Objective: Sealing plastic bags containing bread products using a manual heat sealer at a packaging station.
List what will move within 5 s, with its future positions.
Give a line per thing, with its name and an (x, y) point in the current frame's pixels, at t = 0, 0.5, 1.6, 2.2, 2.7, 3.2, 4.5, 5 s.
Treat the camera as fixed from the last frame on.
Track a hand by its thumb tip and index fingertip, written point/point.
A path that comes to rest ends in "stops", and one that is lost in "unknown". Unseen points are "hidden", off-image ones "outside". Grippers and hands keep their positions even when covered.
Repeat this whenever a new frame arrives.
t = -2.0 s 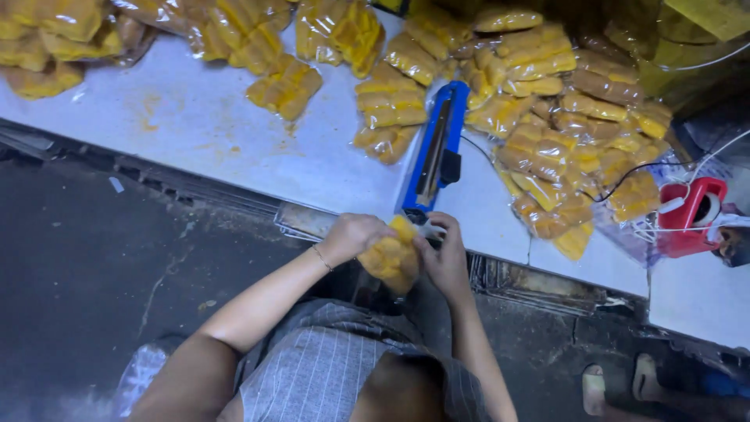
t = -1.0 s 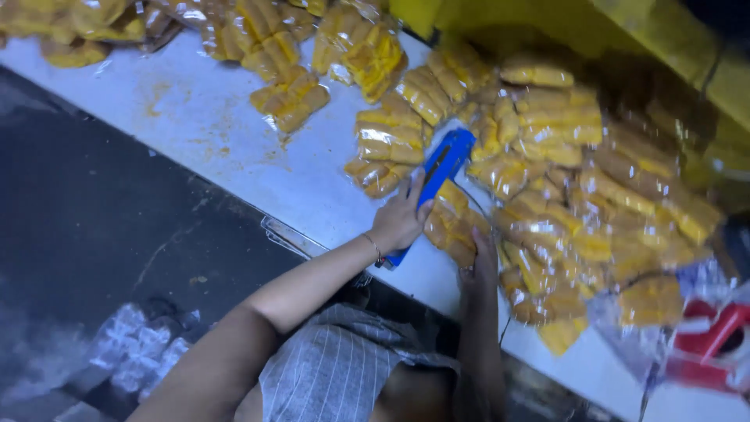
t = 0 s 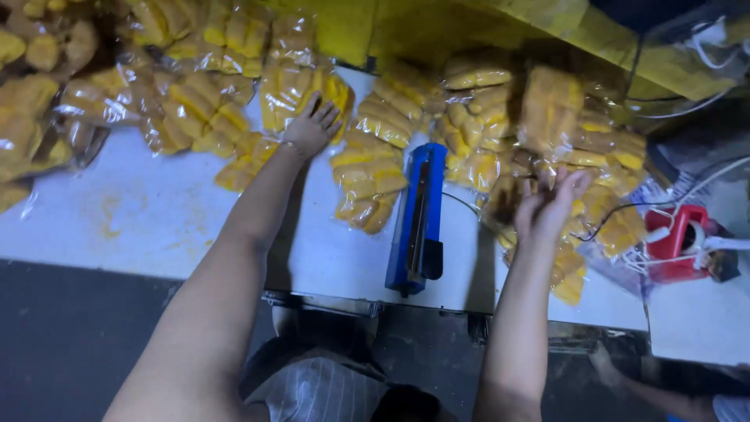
bag of yellow bread: (551, 111) (511, 62) stops
bag of yellow bread: (330, 103) (335, 223) (452, 230) (489, 220) (503, 108) stops
bag of yellow bread: (246, 163) (246, 163) (246, 163) (246, 163) (264, 185) (420, 272) (462, 229) (563, 70)
bag of yellow bread: (211, 117) (211, 117) (211, 117) (211, 117) (211, 117) (211, 117) (211, 117) (252, 163)
left hand: (325, 133)/(338, 120) (325, 183)/(337, 188) (440, 224)/(429, 201) (295, 203)/(300, 205) (267, 191)/(268, 192) (381, 254)/(383, 256) (403, 210)/(402, 199) (254, 164)/(260, 173)
right hand: (578, 175)/(572, 168) (364, 274)/(375, 244) (462, 212)/(464, 211) (513, 206)/(518, 207) (355, 273)/(355, 240) (446, 273)/(450, 266) (474, 219)/(473, 219) (465, 246)/(434, 233)

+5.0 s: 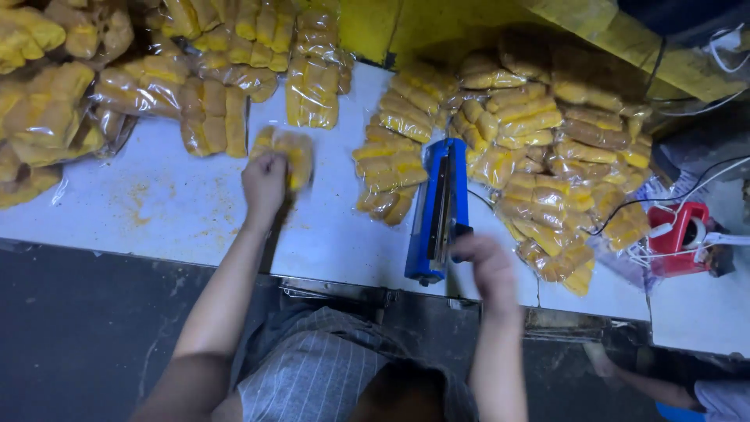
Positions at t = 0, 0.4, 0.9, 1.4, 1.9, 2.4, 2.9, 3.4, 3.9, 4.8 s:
blue heat sealer: (439, 211) (439, 211) (439, 211) (448, 205) (447, 196) (441, 197) (443, 208) stops
bag of yellow bread: (285, 158) (400, 278) (474, 233) (469, 232) (467, 229) (480, 232) (518, 262) (466, 94) (371, 80) (371, 80)
bag of yellow bread: (313, 93) (313, 93) (313, 93) (313, 93) (313, 93) (313, 93) (313, 88) (386, 162) (438, 289) (466, 292)
left hand: (283, 160)/(288, 168) (382, 249)/(387, 254) (434, 215)/(428, 219) (449, 216)/(440, 198) (455, 221)/(448, 200) (464, 230)/(465, 209) (321, 115)/(328, 123) (347, 147)/(352, 156) (382, 268)/(387, 269) (416, 275)/(420, 269)
right hand: (499, 241)/(468, 229) (418, 267)/(414, 258) (481, 218)/(477, 212) (477, 216)/(476, 211) (478, 213)/(479, 205) (484, 214)/(478, 211) (548, 263)/(543, 243) (496, 183)/(543, 166) (444, 281)/(437, 271) (471, 275)/(447, 273)

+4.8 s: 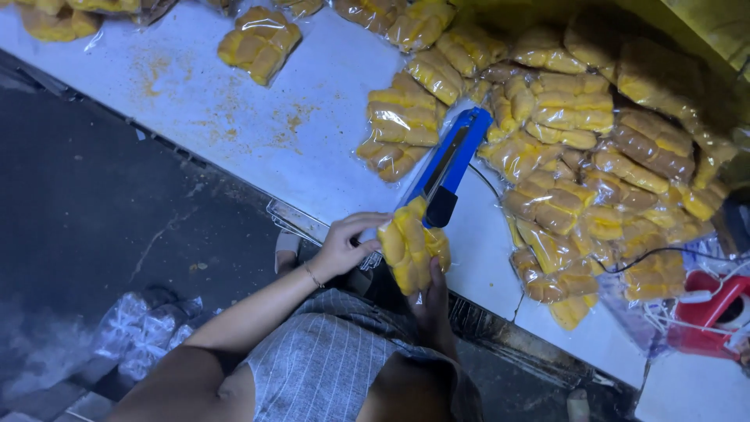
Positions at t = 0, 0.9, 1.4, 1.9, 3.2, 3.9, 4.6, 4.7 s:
bag of yellow bread: (412, 249) (472, 207) (467, 208) (467, 212) (475, 210) (530, 82) (461, 39) (461, 39)
bag of yellow bread: (259, 43) (259, 43) (259, 43) (259, 43) (259, 43) (255, 49) (286, 144) (292, 159)
left hand: (380, 225)/(388, 222) (428, 197)/(429, 194) (448, 186)/(446, 161) (446, 188)/(448, 159) (445, 194)/(450, 166) (262, 54)/(263, 58) (283, 136)/(284, 125) (293, 146)/(290, 128)
right hand: (438, 247)/(416, 238) (492, 193)/(484, 192) (484, 191)/(476, 187) (484, 198)/(482, 192) (488, 196)/(481, 197) (509, 113)/(522, 112) (335, 153)/(342, 158) (331, 165)/(336, 173)

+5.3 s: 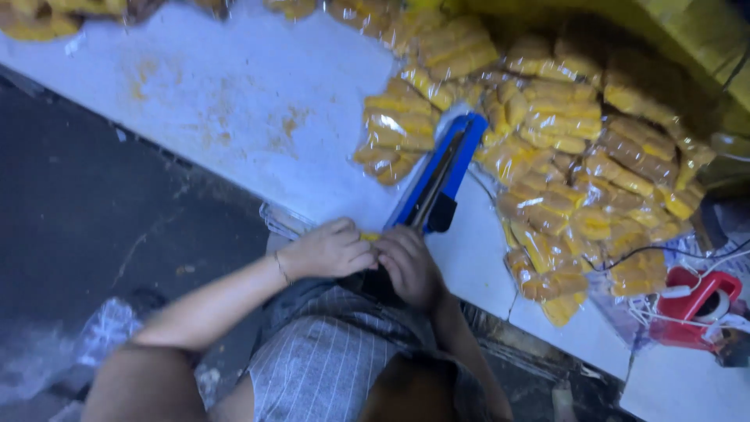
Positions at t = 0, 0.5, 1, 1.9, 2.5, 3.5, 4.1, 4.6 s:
bag of yellow bread: (370, 239) (401, 287) (408, 270) (460, 210) (471, 218) (465, 51) stops
bag of yellow bread: outside outside outside outside outside (315, 15) (453, 224) (462, 212)
left hand: (377, 264)/(363, 259) (400, 288)/(393, 268) (384, 244)/(381, 252) (454, 184)/(440, 158) (460, 198)/(469, 181) outside/(306, 12) (417, 202)/(413, 206) (443, 187)/(439, 158)
right hand: (378, 258)/(376, 254) (408, 282)/(422, 291) (434, 268)/(445, 243) (483, 199)/(489, 199) (489, 198)/(486, 199) (358, 184)/(346, 175) (468, 210)/(470, 212) (477, 193)/(477, 193)

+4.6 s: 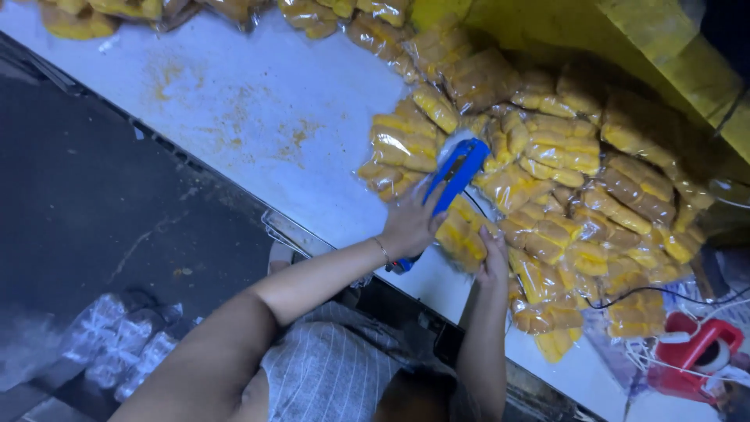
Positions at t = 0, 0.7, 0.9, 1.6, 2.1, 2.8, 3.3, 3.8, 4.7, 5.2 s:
bag of yellow bread: (465, 234) (522, 245) (554, 107) (423, 23) stops
bag of yellow bread: outside outside outside (372, 243) (467, 232) (469, 234) (487, 256) (441, 15) stops
bag of yellow bread: hidden (309, 7) (309, 7) (309, 7) (309, 7) (309, 7) (309, 7) outside (458, 235) (452, 234)
left hand: (446, 208)/(444, 178) (405, 128)/(413, 122) (350, 8)/(346, 34) (352, 202)/(358, 212) (437, 196)/(433, 202) (445, 212)/(444, 196) (438, 200)/(448, 180) (299, 3)/(296, 14) (422, 211)/(421, 210) (432, 218)/(433, 199)
right hand: (480, 217)/(481, 217) (539, 245)/(543, 234) (555, 195)/(570, 176) (392, 235)/(389, 225) (481, 222)/(478, 215) (482, 222)/(479, 219) (502, 245)/(497, 237) (385, 180)/(389, 161) (473, 225)/(478, 218) (468, 219)/(468, 218)

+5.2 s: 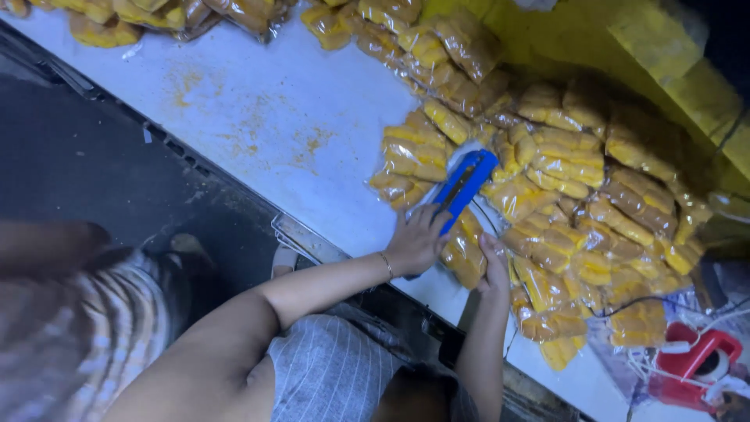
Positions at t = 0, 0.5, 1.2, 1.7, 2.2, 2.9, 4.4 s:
bag of yellow bread: (465, 249) (483, 262) hidden hidden hidden hidden hidden
bag of yellow bread: (329, 25) (329, 25) (313, 38) (414, 273) (472, 249) (479, 250) (491, 49)
bag of yellow bread: hidden outside outside outside outside outside (438, 257)
left hand: (450, 233)/(450, 215) (463, 221)/(468, 209) (340, 52)/(329, 61) (393, 242)/(393, 249) (467, 212)/(467, 195) (462, 245)/(461, 225) (408, 239)/(405, 246)
right hand: (481, 234)/(481, 233) (499, 244)/(504, 241) (356, 210)/(356, 197) (447, 270)/(440, 267) (491, 233)/(482, 231) (495, 232)/(487, 233) (466, 264)/(475, 258)

